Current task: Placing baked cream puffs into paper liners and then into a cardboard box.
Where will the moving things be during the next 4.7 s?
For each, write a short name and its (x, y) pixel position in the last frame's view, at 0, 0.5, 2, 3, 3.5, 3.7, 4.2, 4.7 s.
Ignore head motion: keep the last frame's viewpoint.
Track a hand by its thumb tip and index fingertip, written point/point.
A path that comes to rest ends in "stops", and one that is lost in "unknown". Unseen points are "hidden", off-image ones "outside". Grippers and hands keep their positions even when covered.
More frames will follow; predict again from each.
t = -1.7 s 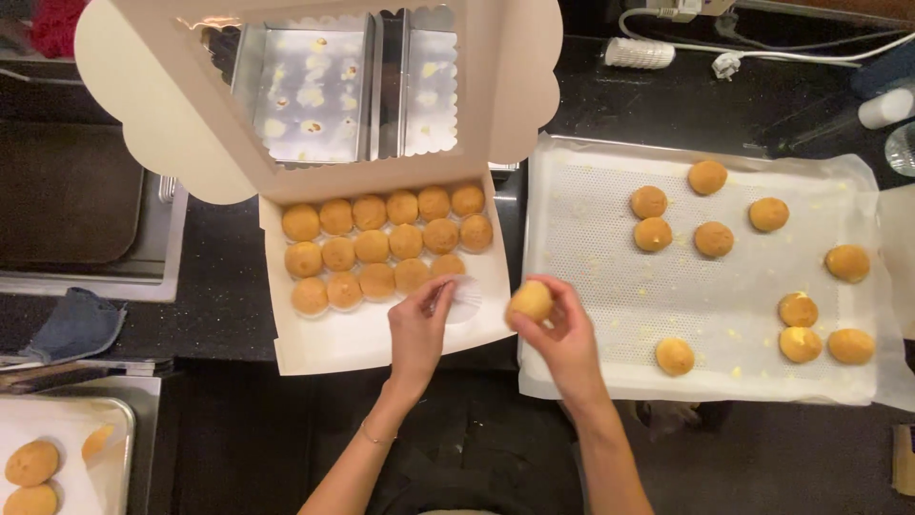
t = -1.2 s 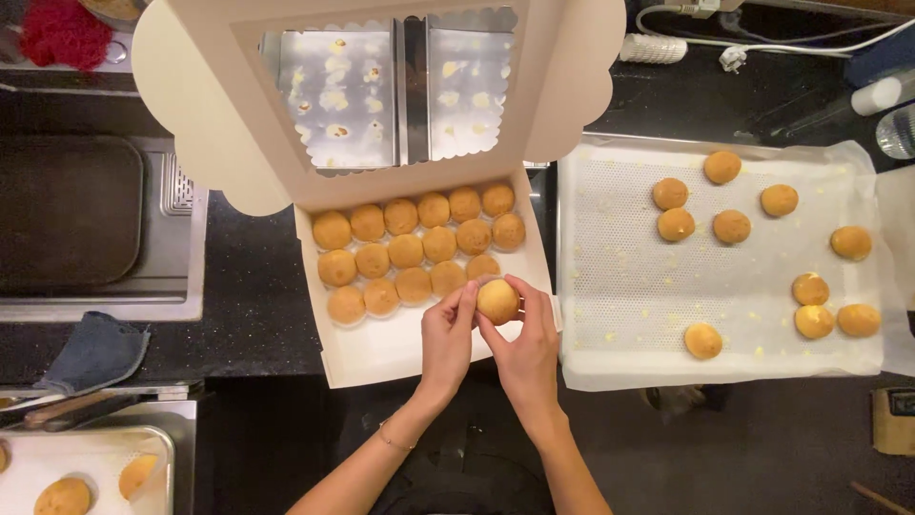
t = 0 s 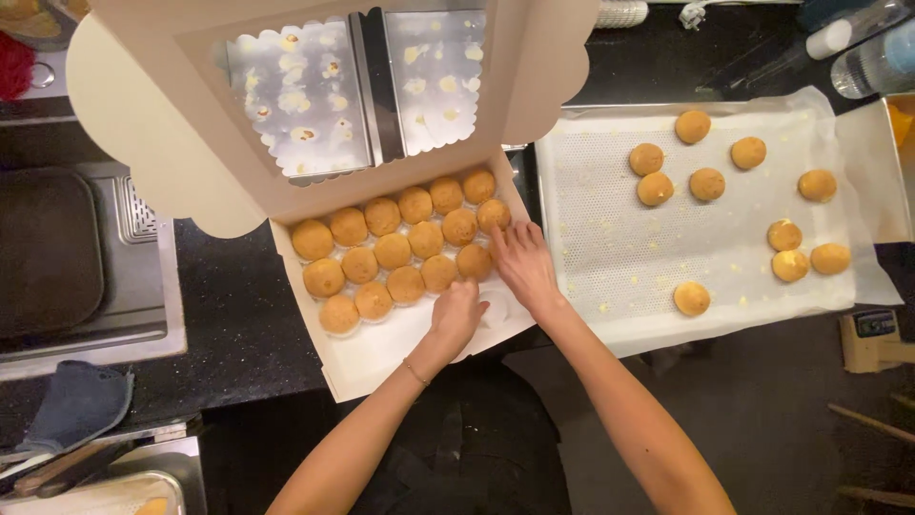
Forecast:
golden cream puff: (507, 264) (522, 236) stops
golden cream puff: (789, 265) (789, 265) (807, 258) (705, 260) (445, 322) (400, 344) (370, 348) (379, 322)
white paper liner: (488, 308) (490, 293) (661, 288) (616, 268) (426, 313) (389, 333) (363, 351) hidden
left hand: (486, 303)/(472, 297) (486, 296)/(475, 286) (694, 271)/(679, 269) (649, 261)/(639, 247) (414, 321)/(432, 301) (371, 334)/(397, 318) (385, 346)/(377, 326) (394, 325)/(368, 314)
right hand: (501, 254)/(501, 226) (498, 292)/(513, 295) (786, 269)/(814, 246) (700, 284)/(687, 239) (434, 345)/(451, 297) (391, 366)/(403, 317) (380, 373)/(388, 308) (393, 340)/(395, 311)

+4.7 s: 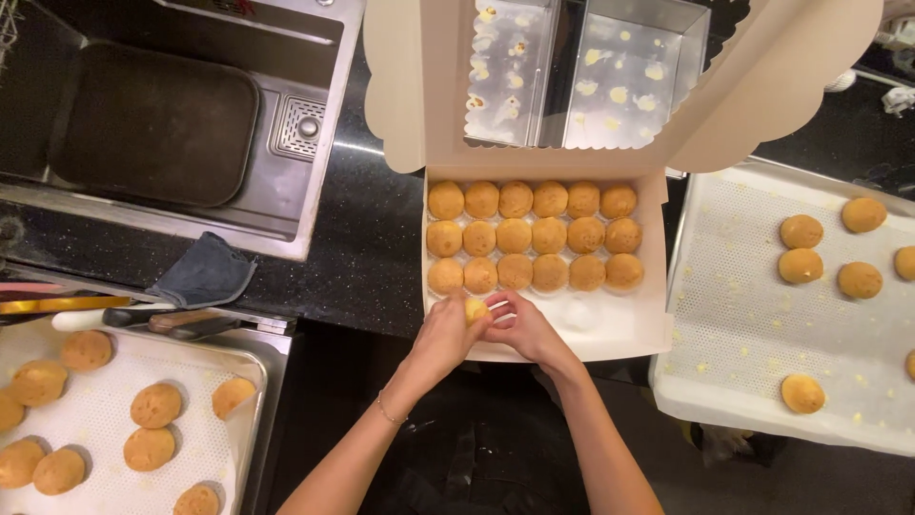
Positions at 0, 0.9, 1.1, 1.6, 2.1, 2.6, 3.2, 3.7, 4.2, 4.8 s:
golden cream puff: (475, 310) (459, 323) stops
golden cream puff: (859, 280) (859, 280) (859, 280) (859, 280) (842, 286) (907, 309) (581, 327) (527, 317) (524, 311) (495, 321)
white paper liner: (583, 310) (583, 310) (587, 316) (702, 346) (718, 342) (734, 321) (560, 318) (507, 320) hidden hidden
left hand: (490, 318)/(467, 300) (439, 330)/(423, 313) (486, 318)/(481, 309) (720, 338)/(722, 328) (768, 336)/(748, 333) (763, 318)/(746, 306) (565, 313)/(577, 306) (551, 325)/(536, 302) (542, 315)/(516, 296) (518, 315)/(514, 306)
right hand: (480, 332)/(486, 306) (499, 317)/(508, 314) (595, 304)/(612, 305) (783, 340)/(779, 332) (832, 300)/(849, 271) (901, 325)/outside (576, 353)/(593, 302) (537, 343)/(550, 296) (527, 327)/(537, 307) (632, 315)/(624, 307)

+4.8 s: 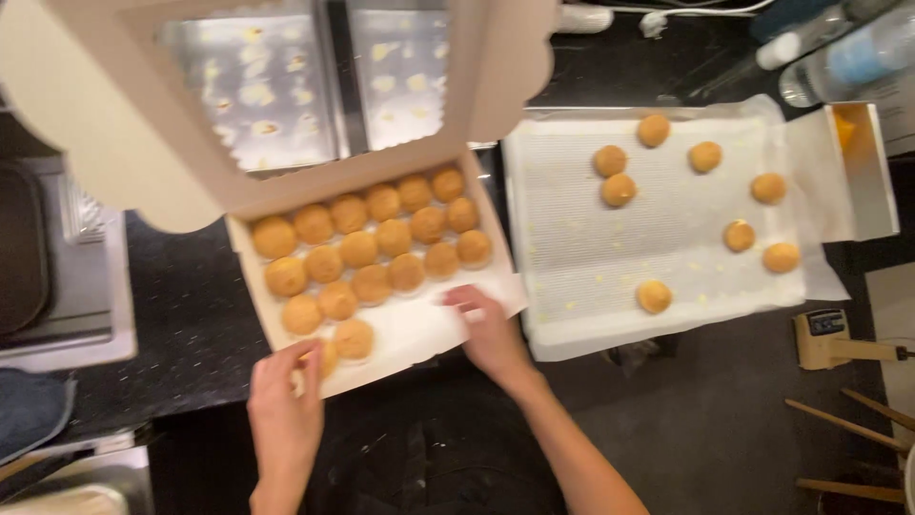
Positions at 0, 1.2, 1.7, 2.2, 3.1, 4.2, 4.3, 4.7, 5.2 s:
long stack of white paper liners: (583, 19) (633, 325) outside outside hidden hidden hidden hidden hidden
left hand: (316, 355)/(313, 346) (630, 369)/(599, 342) outside outside outside outside outside outside outside

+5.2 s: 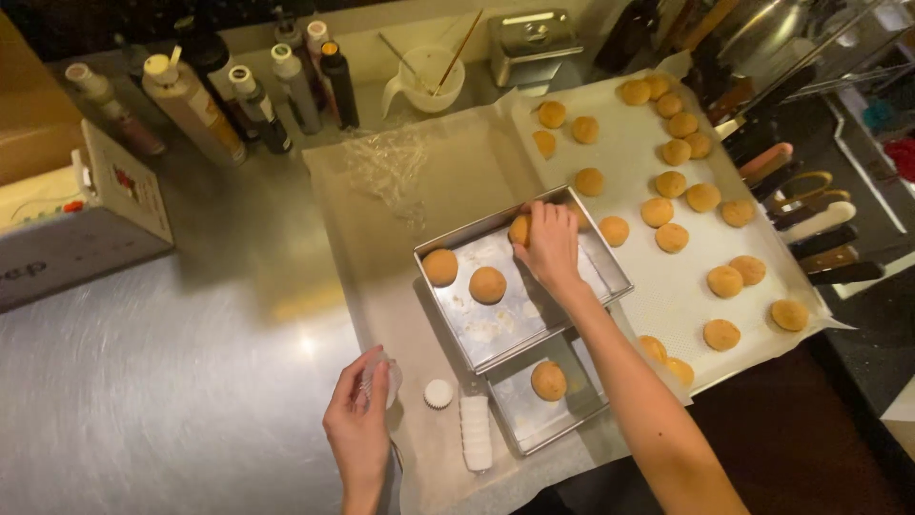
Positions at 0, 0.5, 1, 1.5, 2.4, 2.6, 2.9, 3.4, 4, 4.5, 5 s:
golden cream puff: (522, 229) (609, 285) outside outside outside (903, 446) stops
short stack of white paper liners: (439, 393) (439, 393) (439, 393) (439, 393) (439, 393) (439, 393) (439, 393) (439, 393) (311, 260) (302, 269) (312, 252)
white paper liner: (380, 382) (537, 350) outside outside hidden hidden hidden hidden hidden hidden hidden
left hand: (382, 367)/(379, 357) (533, 338)/(534, 325) outside outside (906, 361)/(900, 349) (731, 361)/(727, 360) (497, 368)/(491, 362) (314, 277)/(297, 275) (317, 293)/(307, 302) (307, 291)/(294, 299) (313, 277)/(309, 268)
right hand: (520, 243)/(531, 207) (622, 296)/(612, 263) outside outside outside outside (844, 380)/(823, 393) (348, 296)/(351, 291) (336, 292)/(335, 281) (330, 298)/(332, 296) (341, 280)/(330, 263)

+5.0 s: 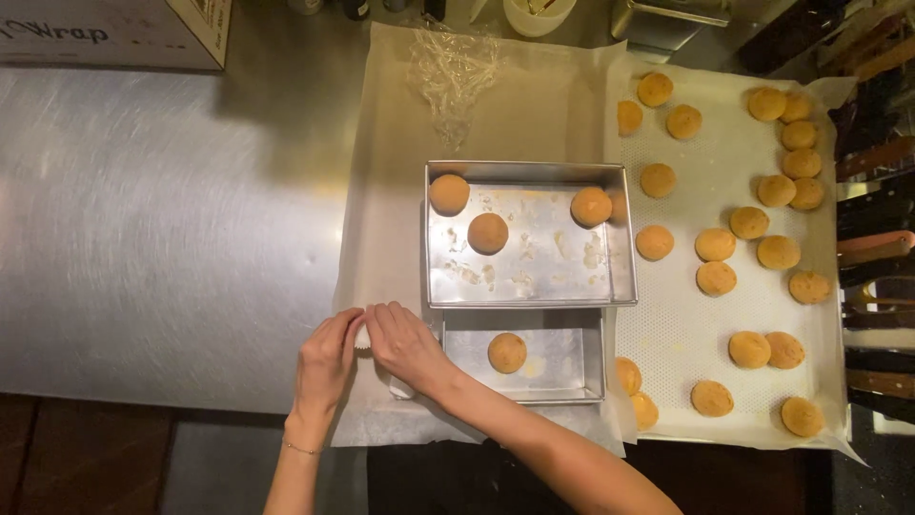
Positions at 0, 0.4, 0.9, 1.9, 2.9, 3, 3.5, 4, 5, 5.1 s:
golden cream puff: (488, 233) (488, 233) (488, 233) (497, 256) outside outside outside outside hidden hidden
white paper liner: hidden hidden hidden (369, 317) outside outside outside hidden hidden hidden
left hand: (358, 321)/(356, 311) (371, 325)/(371, 313) (382, 334)/(371, 313) (367, 307)/(358, 292) outside outside outside outside (333, 348)/(330, 335) (298, 323)/(294, 308)
right hand: (385, 331)/(378, 314) (483, 277)/(482, 235) (427, 332)/(425, 314) (502, 270)/(495, 236) outside outside outside outside (641, 463)/(626, 451) (514, 430)/(505, 420)

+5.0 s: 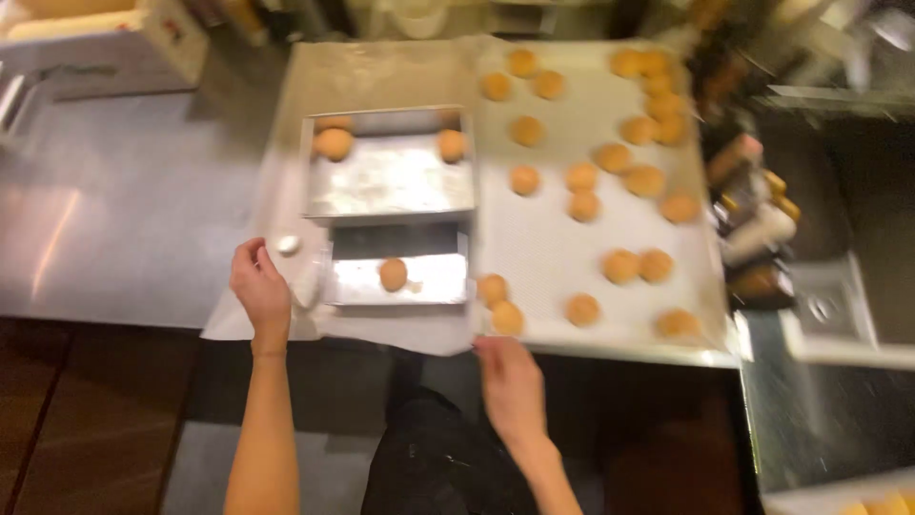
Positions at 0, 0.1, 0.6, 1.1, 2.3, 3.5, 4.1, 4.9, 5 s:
golden cream puff: (450, 145) (450, 145) (450, 145) (450, 145) (476, 149) outside outside hidden hidden
short stack of white paper liners: (289, 245) (289, 245) (257, 269) (283, 287) hidden hidden hidden (273, 270) (273, 270)
white paper liner: hidden hidden hidden hidden (310, 205) outside hidden hidden hidden
left hand: (271, 247)/(272, 240) (255, 240)/(255, 229) (263, 265)/(263, 263) (286, 283)/(282, 269) (311, 192)/(321, 187) outside outside (269, 286)/(278, 285) (253, 261)/(258, 255)
right hand: (493, 347)/(486, 342) (393, 312)/(391, 309) (282, 267)/(293, 263) (321, 308)/(319, 298) (495, 166)/(482, 147) outside outside (673, 513)/(665, 488) (574, 429)/(561, 407)

